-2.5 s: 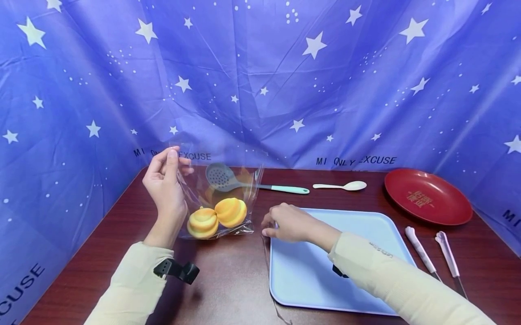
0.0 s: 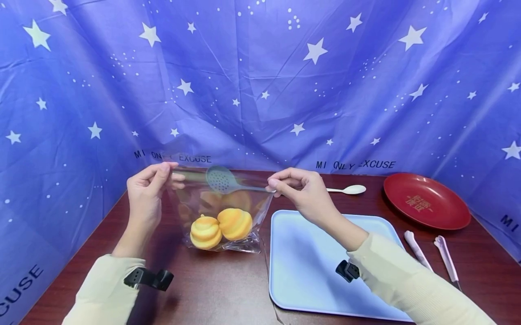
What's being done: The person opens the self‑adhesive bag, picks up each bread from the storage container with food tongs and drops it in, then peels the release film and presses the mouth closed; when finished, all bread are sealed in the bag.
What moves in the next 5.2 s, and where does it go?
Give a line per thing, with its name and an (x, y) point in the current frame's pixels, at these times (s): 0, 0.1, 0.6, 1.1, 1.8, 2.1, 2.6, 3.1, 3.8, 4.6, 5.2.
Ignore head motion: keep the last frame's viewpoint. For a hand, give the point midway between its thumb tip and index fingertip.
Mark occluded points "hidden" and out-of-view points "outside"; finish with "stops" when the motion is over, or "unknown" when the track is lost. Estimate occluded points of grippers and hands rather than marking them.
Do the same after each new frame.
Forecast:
left hand: (174, 165) (175, 165) (181, 169) (180, 171) (171, 176) (170, 180) (177, 180) (177, 171) (181, 170) (187, 168) (193, 166)
right hand: (272, 184) (274, 184) (275, 181) (279, 176) (277, 182) (279, 184) (277, 180) (277, 179) (275, 178) (262, 174) (207, 174)

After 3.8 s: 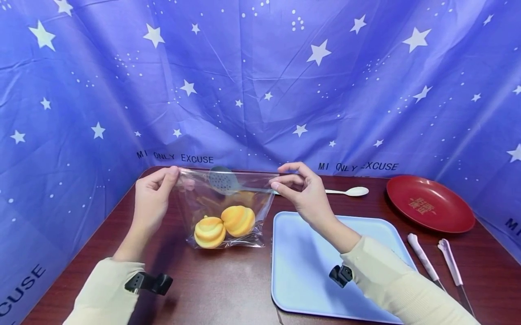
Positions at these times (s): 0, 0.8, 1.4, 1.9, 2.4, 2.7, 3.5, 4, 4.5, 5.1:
left hand: (184, 170) (190, 168) (196, 167) (194, 168) (194, 168) (195, 170) (190, 167) (196, 167) (191, 167) (196, 168)
right hand: (278, 179) (266, 175) (210, 175) (203, 184) (213, 190) (225, 195) (260, 206) (273, 211) (280, 207) (281, 198)

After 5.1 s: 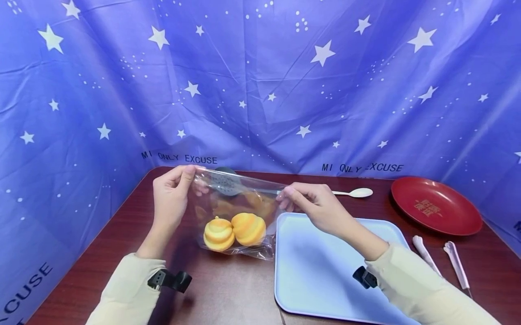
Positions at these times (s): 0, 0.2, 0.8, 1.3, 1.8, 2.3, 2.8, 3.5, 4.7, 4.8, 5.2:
clear plastic bag with two bread rolls: (236, 215) (236, 215) (235, 214) (234, 213) (231, 203) (221, 222) (217, 251) (219, 247) (224, 252) stops
left hand: (200, 168) (200, 168) (199, 179) (200, 176) (186, 170) (173, 185) (167, 213) (193, 196) (205, 213) stops
right hand: (285, 199) (285, 198) (283, 195) (287, 198) (284, 185) (275, 201) (276, 237) (270, 213) (270, 217) stops

